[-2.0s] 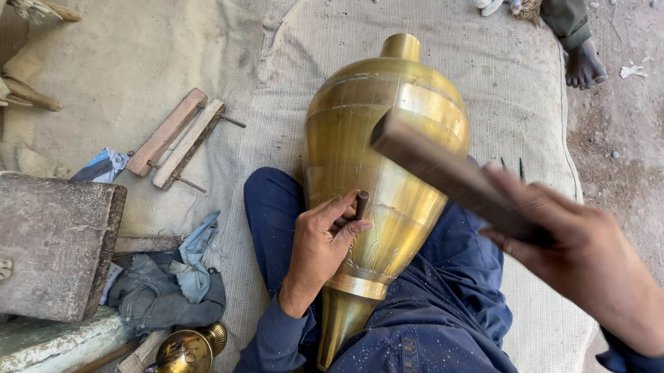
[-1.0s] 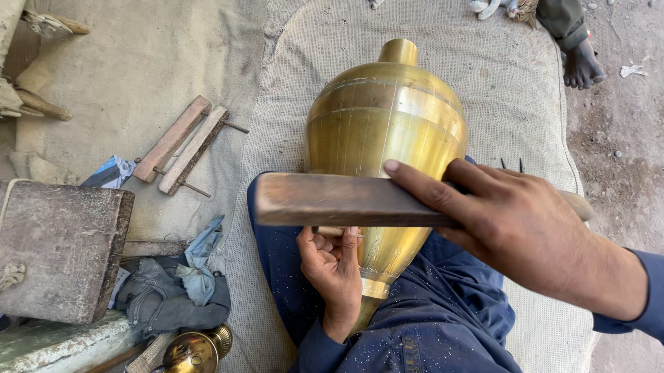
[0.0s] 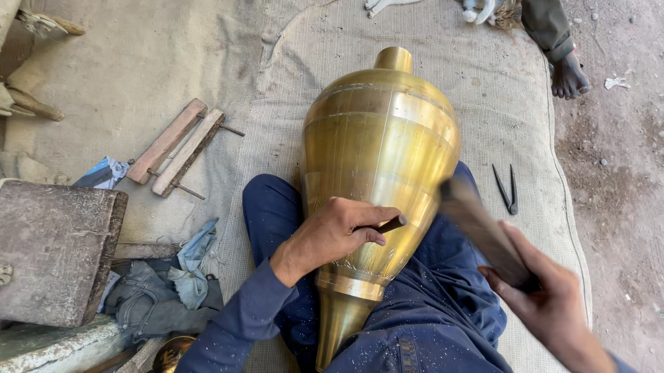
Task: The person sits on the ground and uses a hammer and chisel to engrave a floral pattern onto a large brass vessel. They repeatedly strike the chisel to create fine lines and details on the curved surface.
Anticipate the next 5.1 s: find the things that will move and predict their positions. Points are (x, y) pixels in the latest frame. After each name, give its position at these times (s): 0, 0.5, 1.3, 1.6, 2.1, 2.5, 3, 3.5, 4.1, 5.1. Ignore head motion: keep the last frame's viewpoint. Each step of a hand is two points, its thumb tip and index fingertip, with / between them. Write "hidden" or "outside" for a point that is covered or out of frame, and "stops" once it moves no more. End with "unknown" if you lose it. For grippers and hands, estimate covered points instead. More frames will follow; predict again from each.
small metal chisel: (384, 227) (389, 232) (337, 230) (329, 219) (348, 214) (349, 215) (344, 221) (349, 215) (348, 221) (352, 224)
dark wooden mallet bar: (503, 252) (497, 263) (484, 223) (486, 196) (485, 192) (476, 198) (488, 198) (481, 200) (473, 200) (492, 227)
left hand: (384, 239)/(402, 210) (383, 242)/(409, 223) (360, 228)/(349, 229) (346, 221)/(327, 205) (360, 217)/(344, 197) (362, 217)/(354, 217) (359, 224)/(341, 201) (363, 220)/(352, 205) (361, 228)/(343, 203) (367, 231)/(352, 207)
right hand: (484, 282)/(499, 229) (485, 288)/(505, 246) (489, 239)/(417, 203) (490, 207)/(425, 174) (462, 216)/(421, 165) (470, 222)/(429, 173) (477, 233)/(437, 176) (465, 234)/(428, 171) (474, 236)/(443, 179) (483, 260)/(456, 199)

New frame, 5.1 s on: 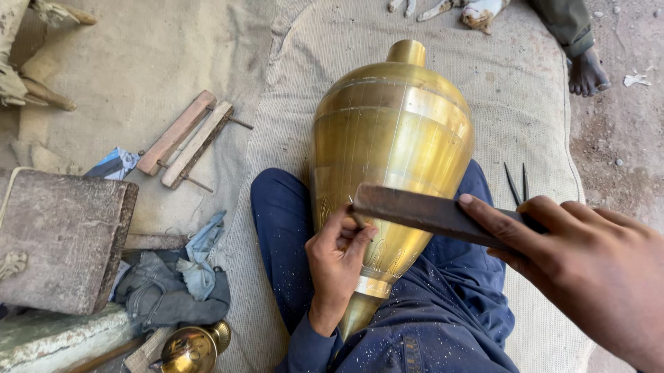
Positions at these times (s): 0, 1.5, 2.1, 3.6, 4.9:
small metal chisel: (360, 221) (403, 228) (391, 225) (398, 232) (400, 234)
dark wooden mallet bar: (503, 228) (503, 278) (469, 274) (504, 275) (493, 283)
left hand: (375, 228)/(360, 203) (400, 241)/(426, 217) (390, 240)/(413, 211) (390, 242)/(418, 221) (389, 235)/(420, 229)
right hand: (492, 261)/(467, 198) (469, 302)/(502, 257) (455, 301)/(483, 250) (471, 298)/(509, 258) (467, 292)/(511, 261)

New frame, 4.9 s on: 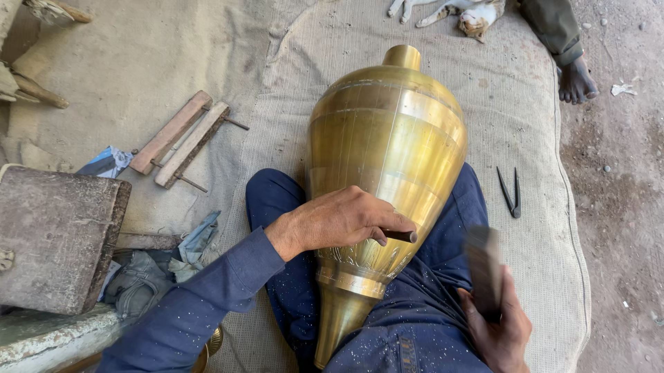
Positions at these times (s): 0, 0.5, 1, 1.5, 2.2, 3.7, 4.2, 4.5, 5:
small metal chisel: (394, 235) (395, 237) (376, 213) (374, 209) (349, 216) (346, 223) (358, 224) (372, 217) (380, 214)
dark wooden mallet bar: (486, 285) (485, 284) (487, 236) (489, 220) (491, 194) (484, 188) (479, 208) (501, 217) (507, 226)
left hand: (384, 236)/(414, 230) (386, 235)/(418, 232) (379, 229)/(386, 198) (376, 225)/(379, 192) (362, 221)/(351, 199) (363, 225)/(343, 207) (370, 223)/(362, 217) (383, 226)/(375, 194) (388, 229)/(385, 194)
right hand: (460, 294)/(504, 262) (468, 295)/(501, 266) (471, 267)/(484, 212) (474, 255)/(473, 187) (460, 227)/(417, 174) (480, 201)/(417, 163) (493, 227)/(416, 189) (498, 252)/(465, 197) (498, 265)/(490, 202)

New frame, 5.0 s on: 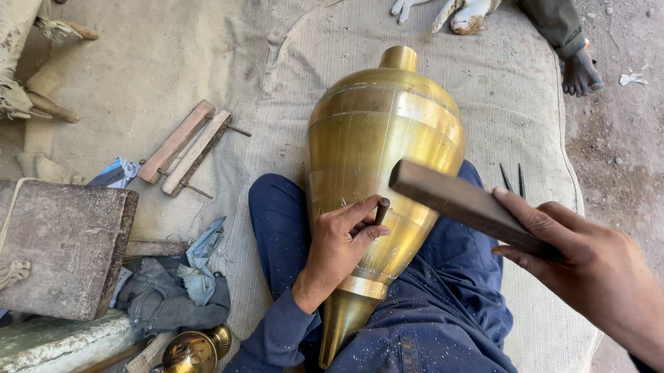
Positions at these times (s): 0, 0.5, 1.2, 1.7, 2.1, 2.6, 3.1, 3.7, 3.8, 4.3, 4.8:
small metal chisel: (380, 214) (400, 224) (401, 231) (407, 248) (349, 191) (400, 214) (404, 220) (401, 215) (398, 212) (391, 208) (379, 212)
dark wooden mallet bar: (508, 223) (501, 269) (509, 269) (480, 283) (492, 263) (462, 263) (478, 264) (479, 254) (505, 244) (484, 242) (494, 237)
left hand: (389, 229)/(385, 195) (397, 241)/(413, 211) (396, 248)/(416, 223) (395, 254)/(423, 244) (356, 205)/(357, 175) (398, 230)/(423, 198) (395, 233)/(423, 211) (396, 232)/(417, 200) (392, 228)/(412, 196) (389, 224)/(399, 192) (383, 228)/(385, 191)
right hand: (500, 263)/(490, 199) (493, 299)/(503, 240) (484, 306)/(507, 260) (473, 305)/(500, 269) (472, 296)/(501, 255) (458, 291)/(482, 250) (464, 287)/(498, 251) (468, 283)/(494, 238) (475, 277)/(503, 231) (476, 262)/(494, 211) (478, 259)/(476, 206)

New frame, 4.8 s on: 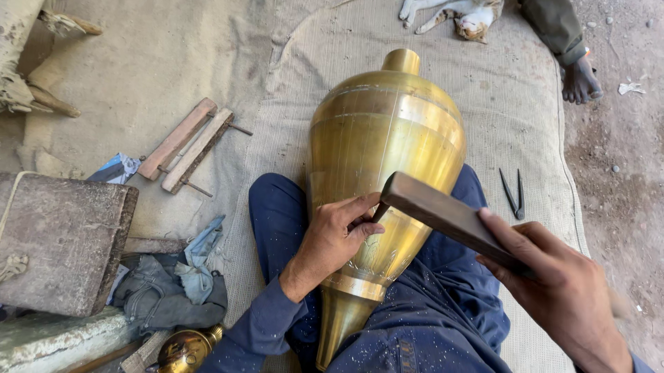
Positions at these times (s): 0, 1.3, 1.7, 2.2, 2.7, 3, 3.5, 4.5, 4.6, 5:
small metal chisel: (379, 213) (370, 214) (385, 212) (406, 229) (338, 209) (340, 207) (353, 205) (369, 214) (370, 214) (370, 207)
dark wooden mallet bar: (493, 240) (496, 219) (504, 247) (490, 272) (476, 236) (447, 183) (490, 198) (504, 232) (501, 224) (513, 243)
left hand: (383, 230)/(385, 193) (381, 216)/(373, 208) (393, 225)/(394, 191) (400, 242)/(422, 219) (354, 212)/(333, 192) (357, 212)/(338, 193) (367, 213)/(349, 184) (380, 225)/(379, 192) stops
right hand: (476, 263)/(476, 210) (478, 247)/(455, 183) (489, 277)/(498, 219) (478, 295)/(509, 253) (459, 258)/(464, 208) (446, 210)/(425, 153) (469, 216)/(424, 173) (480, 253)/(476, 194) (485, 255)/(476, 197) (487, 263)/(492, 213)

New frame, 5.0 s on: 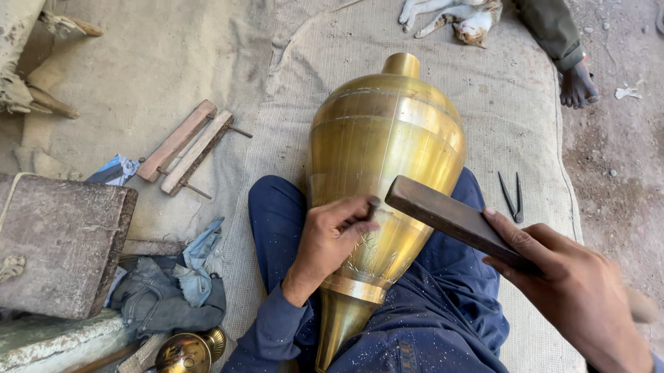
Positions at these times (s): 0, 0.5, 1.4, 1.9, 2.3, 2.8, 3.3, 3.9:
small metal chisel: (370, 210) (390, 220) (376, 208) (351, 210) (348, 202) (354, 199) (367, 202) (374, 205)
dark wooden mallet bar: (514, 247) (498, 263) (498, 233) (481, 198) (500, 183) (482, 175) (505, 203) (512, 223)
left hand: (378, 225)/(377, 194) (384, 234)/(407, 209) (380, 223)/(381, 192) (364, 217)/(351, 193) (363, 209)/(347, 186) (368, 206)/(355, 183) (378, 211)/(369, 181) (384, 220)/(379, 184)
right hand: (488, 267)/(492, 217) (472, 277)/(491, 250) (484, 256)/(479, 201) (457, 227)/(431, 171) (461, 200)/(435, 153) (458, 202)/(428, 151) (481, 232)/(463, 174) (480, 252)/(470, 186)

